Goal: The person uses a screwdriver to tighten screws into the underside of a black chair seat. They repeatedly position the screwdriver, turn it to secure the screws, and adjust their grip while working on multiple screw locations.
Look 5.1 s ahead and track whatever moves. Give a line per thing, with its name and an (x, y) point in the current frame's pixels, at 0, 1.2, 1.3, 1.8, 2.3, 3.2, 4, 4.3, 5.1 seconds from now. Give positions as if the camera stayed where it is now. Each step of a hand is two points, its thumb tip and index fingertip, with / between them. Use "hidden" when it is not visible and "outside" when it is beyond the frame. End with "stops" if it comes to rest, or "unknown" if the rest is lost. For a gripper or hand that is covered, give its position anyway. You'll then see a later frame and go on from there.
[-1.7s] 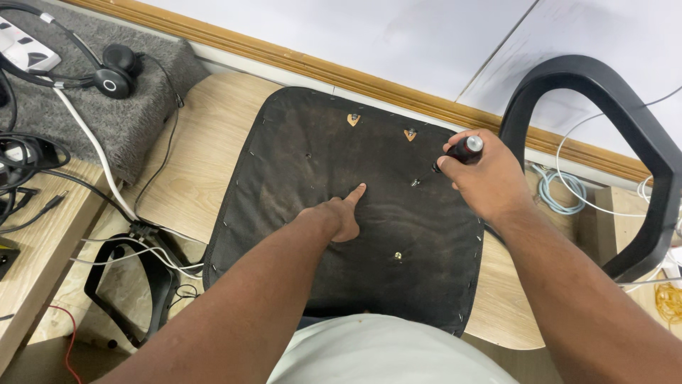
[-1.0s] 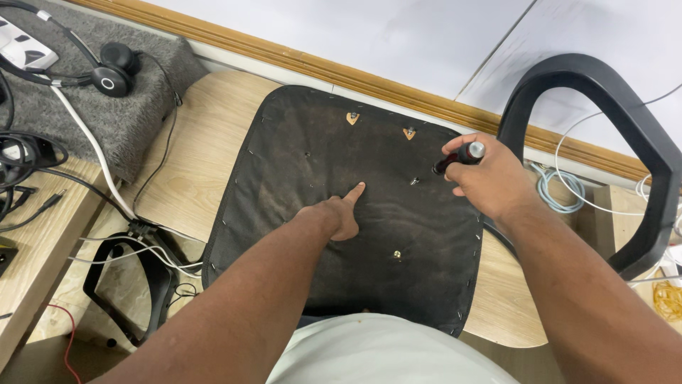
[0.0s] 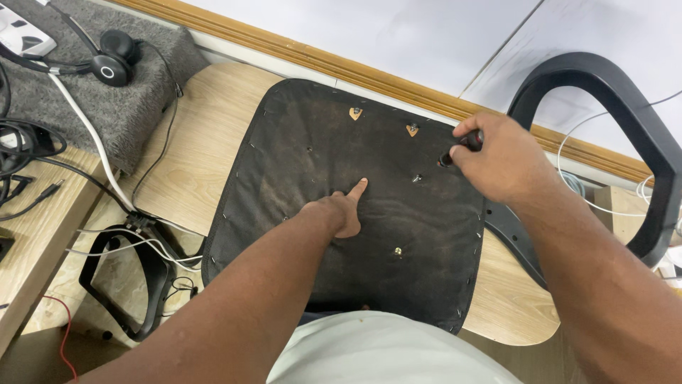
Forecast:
right hand: (455, 155)/(460, 140) (434, 179)/(442, 166) (437, 176)/(443, 165) (456, 151)/(473, 135) (459, 151)/(482, 128) (459, 157)/(467, 139) (457, 155)/(462, 143) (453, 157)/(468, 150) (449, 159)/(458, 137)

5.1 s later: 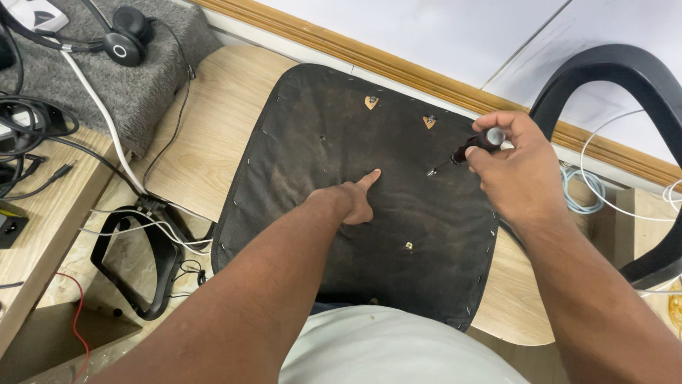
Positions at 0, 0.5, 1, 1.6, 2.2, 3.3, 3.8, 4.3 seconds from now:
black and red screwdriver: (469, 150) (466, 148) (456, 139) (468, 149) (462, 152) (466, 149) (476, 152) (478, 155)
right hand: (466, 151)/(477, 127) (470, 150)/(470, 120) (450, 143)/(475, 127) (480, 153)/(485, 142) (466, 158)/(476, 147) (457, 150)/(481, 136) (459, 164)/(478, 153) (459, 164)/(476, 151)

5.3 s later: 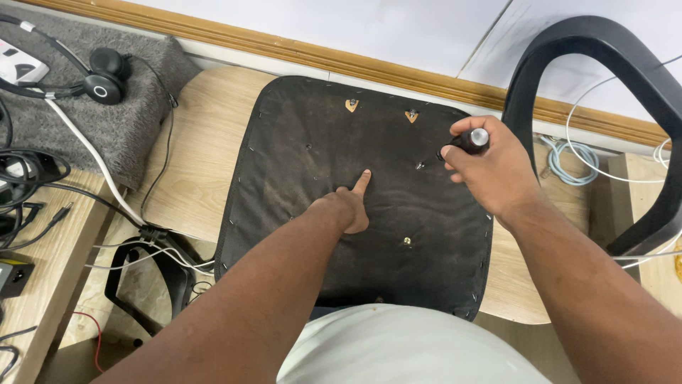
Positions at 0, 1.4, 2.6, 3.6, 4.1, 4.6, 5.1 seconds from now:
black and red screwdriver: (456, 147) (459, 147) (442, 145) (451, 131) (451, 136) (446, 133) (452, 134)
right hand: (444, 151)/(453, 135) (447, 150)/(469, 136) (432, 158)/(440, 137) (433, 136)/(460, 115) (431, 149)/(444, 146) (425, 147)/(436, 139) (434, 149)/(436, 136)

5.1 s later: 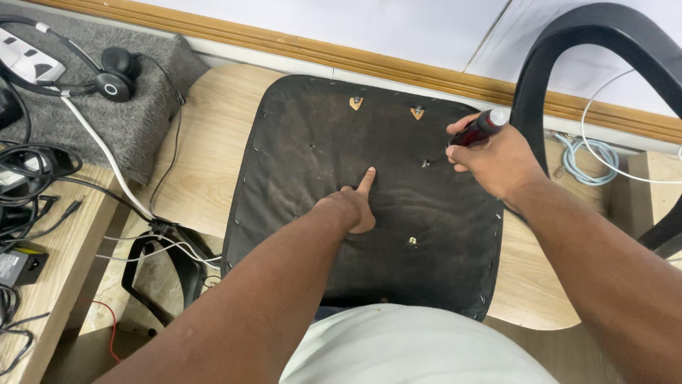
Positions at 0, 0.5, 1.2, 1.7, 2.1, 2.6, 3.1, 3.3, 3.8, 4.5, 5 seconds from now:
black and red screwdriver: (467, 135) (463, 143) (460, 138) (455, 133) (459, 144) (466, 147) (463, 153) (459, 155) (458, 157) (451, 150) (453, 145)
left hand: (354, 219)/(368, 170) (356, 219)/(367, 170) (354, 221)/(368, 170) (354, 218)/(368, 169) (353, 218)/(366, 169) (352, 218)/(368, 168) (352, 218)/(367, 168) (355, 217)/(368, 167) (357, 221)/(368, 168) (368, 222)/(368, 167) (355, 220)/(370, 171)
right hand: (447, 150)/(450, 137) (445, 154)/(448, 145) (435, 152)/(452, 149) (451, 134)/(456, 120) (464, 147)/(483, 127) (468, 161)/(476, 139) (467, 167)/(478, 154) (460, 156)/(482, 163) (461, 160)/(484, 161) (453, 143)/(467, 147) (452, 136)/(466, 134)

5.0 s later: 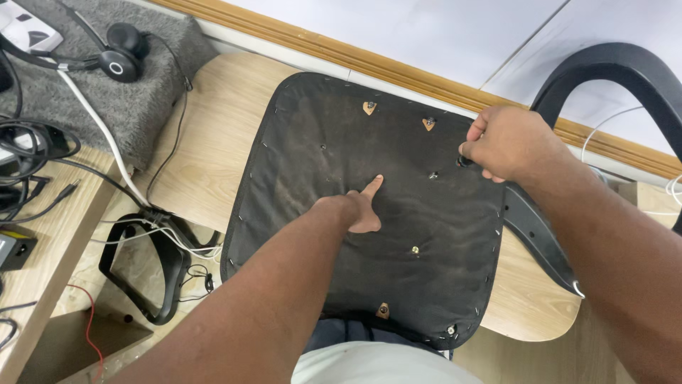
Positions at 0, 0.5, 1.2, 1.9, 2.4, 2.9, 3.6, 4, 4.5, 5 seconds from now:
black and red screwdriver: (462, 161) (461, 155) (458, 150) (459, 161) (451, 156) (452, 150) (472, 145) (469, 145) stops
left hand: (359, 225)/(375, 177) (353, 222)/(367, 173) (353, 222)/(367, 173) (352, 224)/(369, 174) (345, 224)/(371, 189) (353, 227)/(368, 177) stops
right hand: (464, 152)/(477, 152) (465, 140)/(470, 141) (468, 146)/(464, 139) (460, 117)/(480, 103) (445, 111)/(456, 118) (453, 104)/(472, 101) (461, 150)/(475, 142) (459, 154)/(470, 133) (459, 146)/(467, 118) (466, 142)/(473, 119)

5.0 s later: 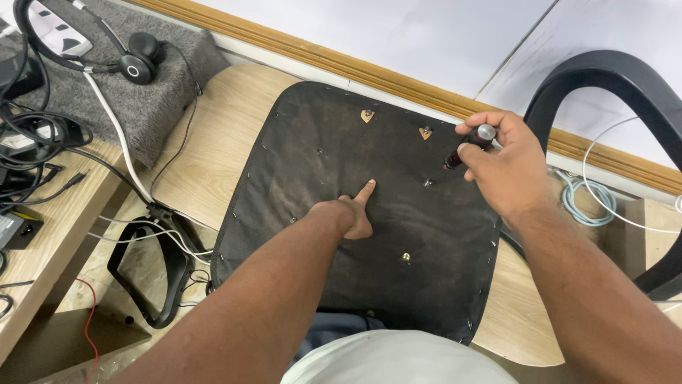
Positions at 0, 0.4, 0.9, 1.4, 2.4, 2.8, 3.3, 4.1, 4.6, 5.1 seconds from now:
black and red screwdriver: (461, 153) (465, 157) (463, 153) (472, 161) (463, 154) (465, 151) (456, 146) (461, 163) (423, 212) (413, 227)
left hand: (351, 228)/(367, 181) (355, 227)/(365, 180) (355, 228)/(368, 182) (354, 229)/(366, 181) (354, 229)/(365, 180) (353, 228)/(366, 181) (351, 227)/(365, 180) (392, 208)/(388, 178) (387, 204)/(372, 178) (366, 219)/(374, 187)
right hand: (462, 149)/(470, 127) (447, 162)/(453, 149) (444, 157)/(457, 150) (452, 163)/(463, 154) (448, 163)/(454, 152) (470, 142)/(483, 121) (456, 140)/(474, 118) (496, 146)/(493, 153) (447, 221)/(450, 219) (434, 222)/(441, 215)

